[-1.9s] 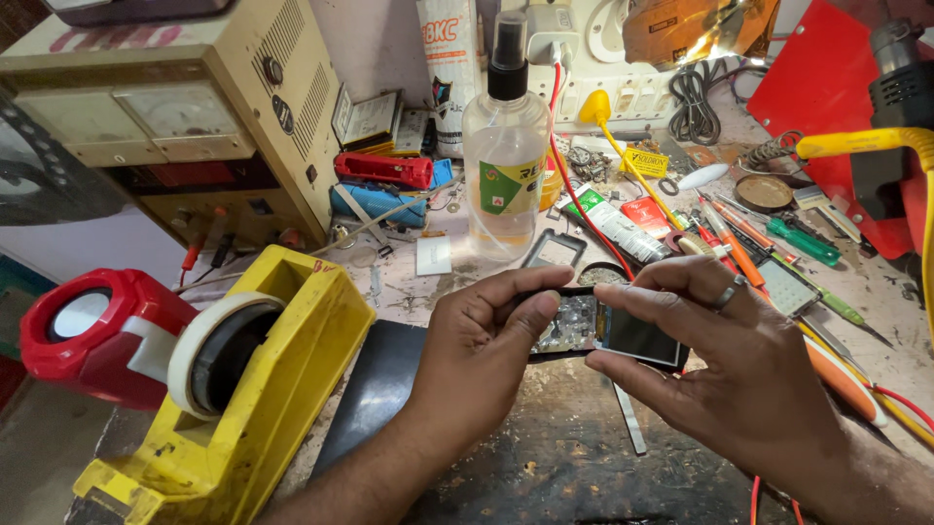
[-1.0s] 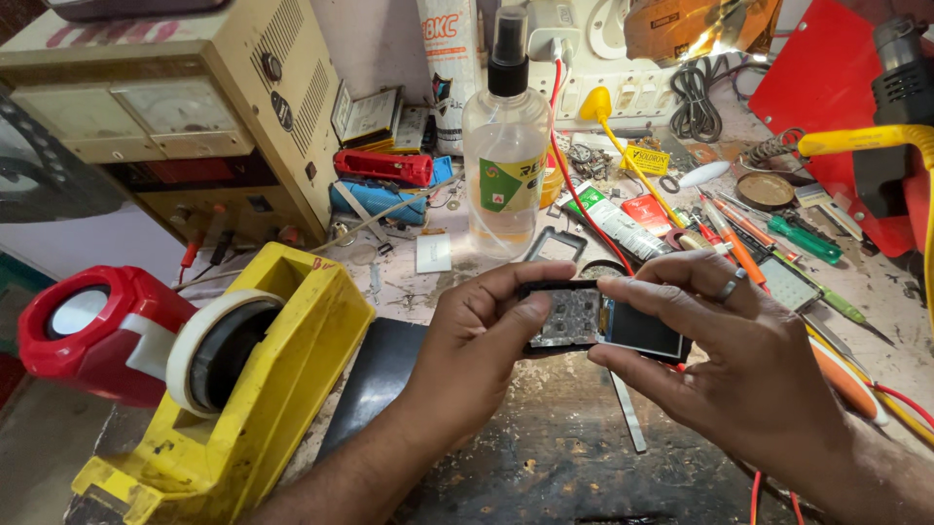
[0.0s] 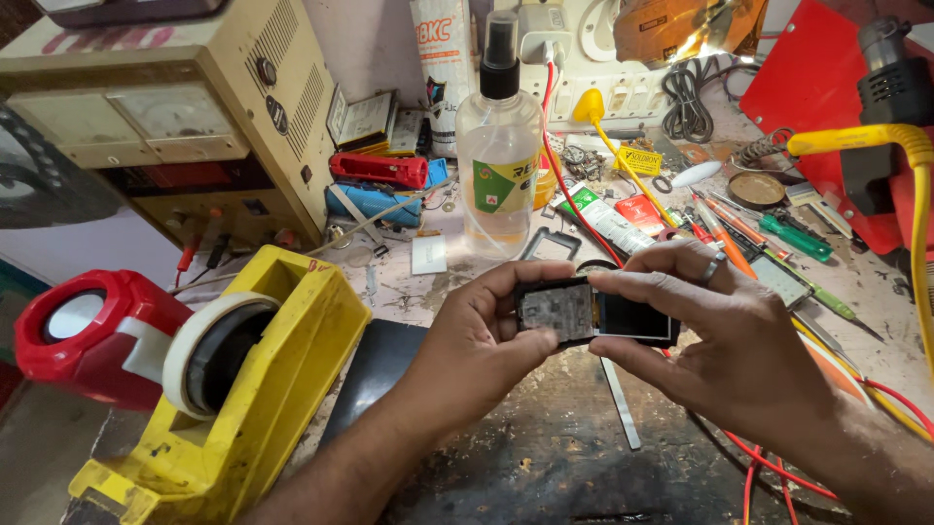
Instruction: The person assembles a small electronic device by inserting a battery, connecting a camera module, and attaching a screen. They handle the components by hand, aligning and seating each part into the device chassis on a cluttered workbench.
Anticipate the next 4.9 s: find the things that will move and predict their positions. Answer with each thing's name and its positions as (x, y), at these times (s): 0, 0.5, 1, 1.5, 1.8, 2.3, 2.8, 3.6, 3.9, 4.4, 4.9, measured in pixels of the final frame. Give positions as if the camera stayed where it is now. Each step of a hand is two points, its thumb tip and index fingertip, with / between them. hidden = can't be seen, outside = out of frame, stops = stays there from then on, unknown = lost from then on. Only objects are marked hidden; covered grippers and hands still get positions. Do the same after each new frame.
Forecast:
opened black keypad phone with circuit board and screen: (595, 315) (580, 323) (572, 313) (584, 304) (589, 328) (583, 347) (592, 358) (594, 366) (591, 363) (590, 369) (591, 372)
left hand: (555, 340)/(567, 275) (560, 354)/(554, 286) (580, 347)/(567, 296) (559, 394)/(563, 258) (531, 298)/(595, 279) (552, 307)/(603, 303) (568, 313)/(625, 328) (568, 316)/(630, 326) (565, 312)/(623, 330) (583, 324)/(632, 329) (584, 326)/(635, 320)
right hand: (601, 355)/(599, 281) (600, 356)/(600, 260) (595, 359)/(590, 269) (641, 279)/(640, 237) (638, 289)/(631, 238) (630, 293)/(619, 270) (633, 287)/(621, 270) (633, 292)/(626, 275) (636, 295)/(638, 276) (639, 310)/(637, 285) (635, 309)/(627, 279)

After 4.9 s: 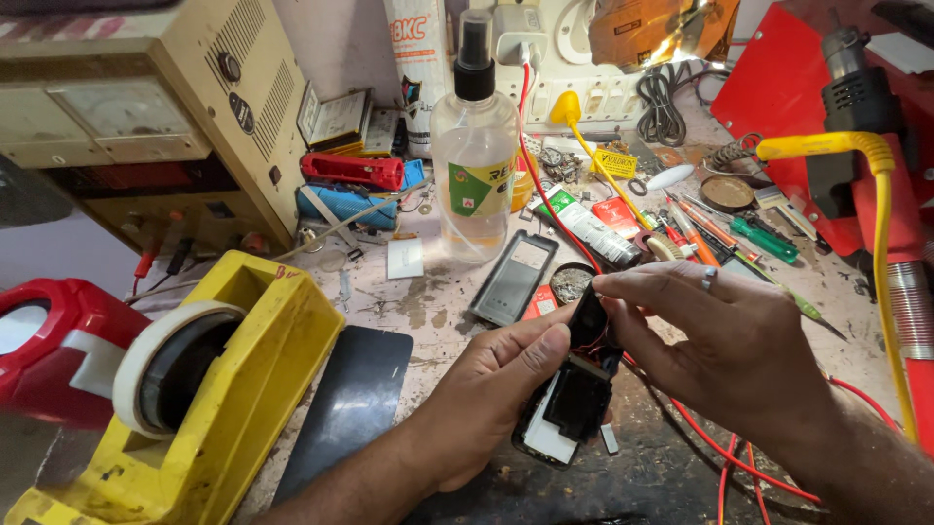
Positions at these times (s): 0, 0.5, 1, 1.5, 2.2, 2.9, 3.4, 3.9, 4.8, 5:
opened black keypad phone with circuit board and screen: (569, 375) (567, 372) (570, 371) (571, 370) (566, 370) (565, 358) (569, 365) (564, 356) (574, 366) (565, 356)
left hand: (562, 329)/(612, 322) (560, 327)/(609, 309) (557, 326)/(606, 306) (559, 346)/(599, 312) (552, 333)/(595, 314) (531, 319)/(590, 320) (551, 336)/(594, 317) (538, 328)/(585, 312) (560, 343)/(590, 305) (541, 325)/(581, 304)
right hand: (612, 312)/(604, 281) (619, 315)/(615, 282) (617, 305)/(606, 279) (619, 310)/(605, 277) (609, 304)/(595, 282) (615, 288)/(583, 275) (604, 297)/(582, 294) (604, 290)/(569, 277) (602, 289)/(575, 297) (596, 277)/(560, 275)

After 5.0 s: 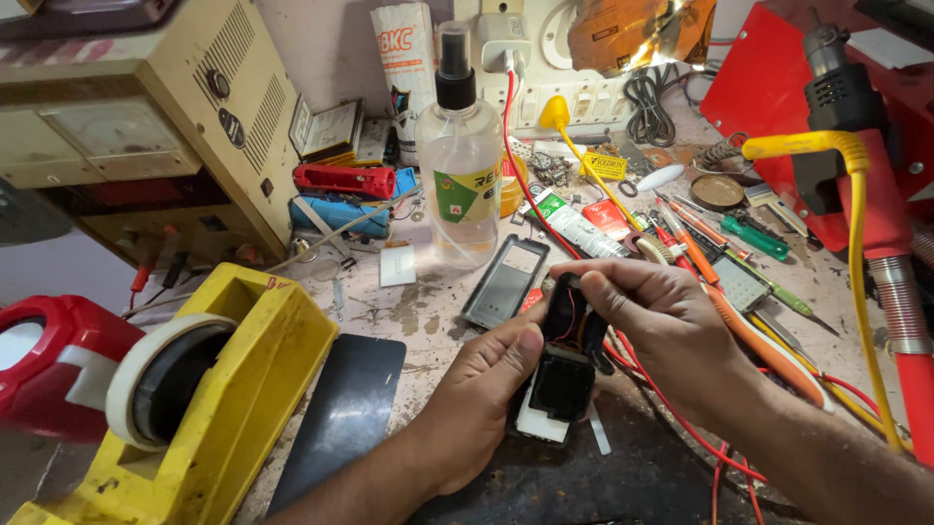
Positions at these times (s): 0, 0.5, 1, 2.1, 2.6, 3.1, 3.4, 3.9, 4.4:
opened black keypad phone with circuit board and screen: (560, 359) (569, 364) (563, 363) (565, 366) (560, 364) (560, 381) (563, 394) (569, 400) (565, 407)
left hand: (535, 329)/(576, 306) (552, 341)/(578, 295) (535, 323)/(581, 298) (542, 328)/(579, 290) (539, 352)/(585, 316) (544, 347)/(579, 330) (547, 362)/(582, 342) (556, 375)/(596, 347) (561, 376)/(591, 370)
right hand: (589, 279)/(555, 278) (590, 293)/(580, 288) (589, 277)/(567, 273) (596, 296)/(585, 287) (583, 333)/(568, 313) (584, 335)/(564, 308) (587, 332)/(561, 302) (584, 336)/(581, 315) (575, 348)/(578, 329)

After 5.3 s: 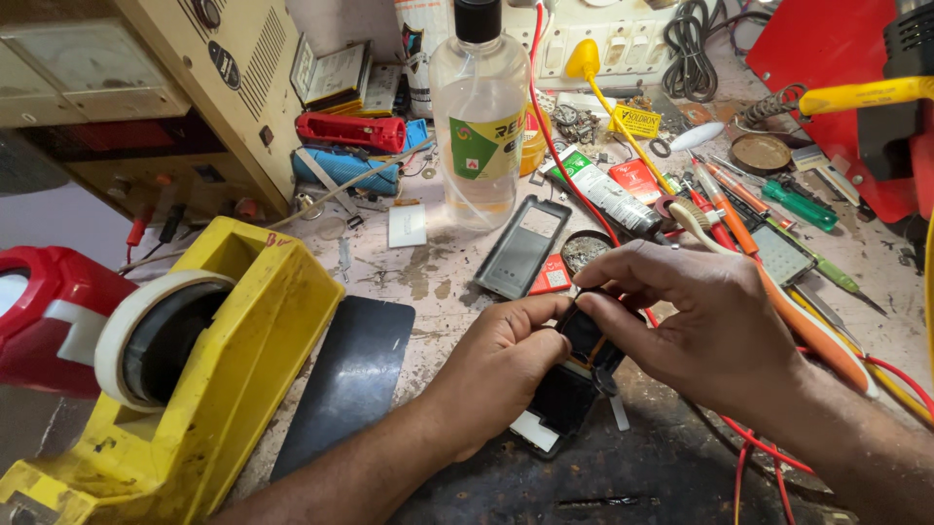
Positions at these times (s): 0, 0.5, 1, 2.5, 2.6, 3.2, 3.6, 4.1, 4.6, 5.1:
opened black keypad phone with circuit board and screen: (575, 373) (575, 369) (577, 372) (577, 370) (576, 368) (574, 352) (573, 344) (574, 344) (568, 333) (558, 326)
left hand: (564, 346)/(608, 334) (567, 341)/(608, 329) (571, 345)/(608, 326) (573, 343)/(606, 320) (574, 342)/(610, 331) (571, 329)/(600, 315) (570, 320)/(599, 301) (570, 317)/(602, 298) (560, 305)/(587, 280) (548, 302)/(575, 272)
right hand: (594, 304)/(590, 282) (609, 301)/(588, 266) (600, 297)/(588, 268) (600, 296)/(595, 276) (595, 297)/(583, 278) (609, 299)/(605, 265) (623, 311)/(604, 285) (615, 316)/(600, 288) (598, 338)/(579, 278) (599, 328)/(617, 307)

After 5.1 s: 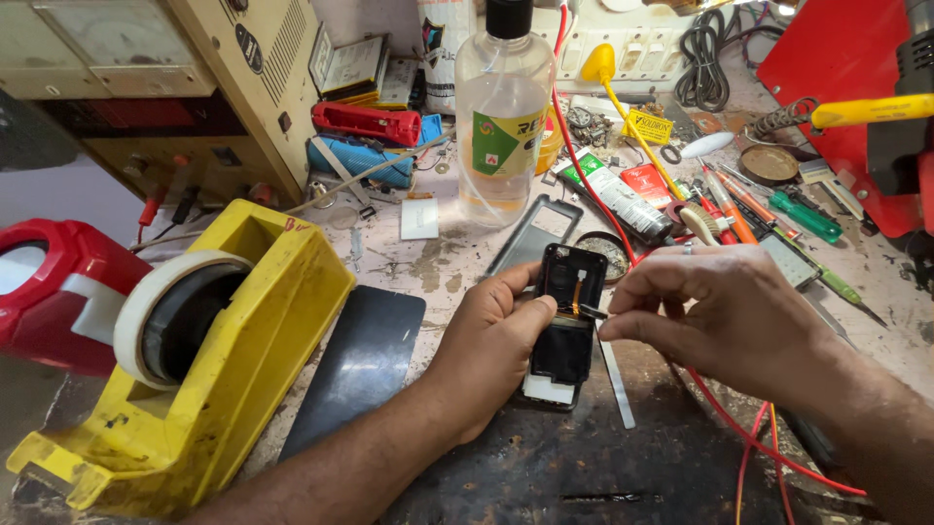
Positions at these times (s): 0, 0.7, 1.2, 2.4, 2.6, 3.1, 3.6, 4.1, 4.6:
opened black keypad phone with circuit board and screen: (562, 327) (578, 343) (580, 340) (582, 338) (585, 340) (581, 344) (581, 348) (577, 352) (568, 328)
left hand: (553, 302)/(581, 274) (574, 319)/(610, 292) (574, 317)/(605, 291) (577, 317)/(601, 284) (577, 320)/(600, 283) (570, 296)/(596, 290) (569, 294)/(592, 294) (565, 290)/(593, 291) (557, 318)/(572, 279)
right hand: (602, 330)/(621, 310) (607, 301)/(596, 279) (603, 298)/(597, 278) (592, 310)/(595, 274) (591, 306)/(597, 271) (584, 308)/(584, 277) (592, 292)/(576, 281) (589, 296)/(576, 267) (610, 300)/(599, 276)

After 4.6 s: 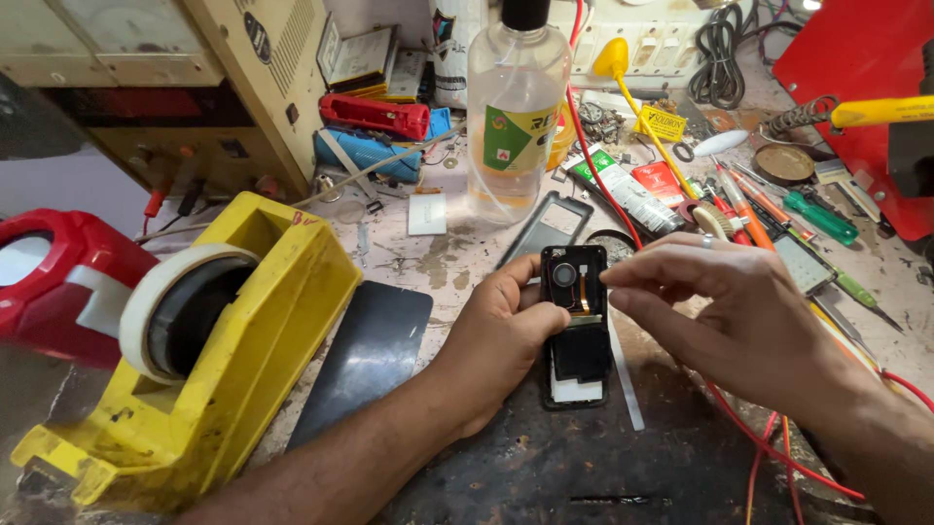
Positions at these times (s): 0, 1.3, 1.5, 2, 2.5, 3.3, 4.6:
opened black keypad phone with circuit board and screen: (575, 327) (577, 339) (577, 339) (571, 336) (581, 341) (579, 346) (585, 337)
left hand: (564, 317)/(580, 277) (557, 323)/(592, 283) (555, 326)/(591, 283) (559, 311)/(586, 285) (548, 294)/(587, 285) (582, 302)/(600, 293) (564, 290)/(592, 287)
right hand: (618, 300)/(608, 275) (592, 398)/(574, 322) (585, 399)/(571, 324) (604, 432)/(583, 326) (616, 289)/(613, 266) (611, 292)/(592, 270) (604, 275)/(581, 260)

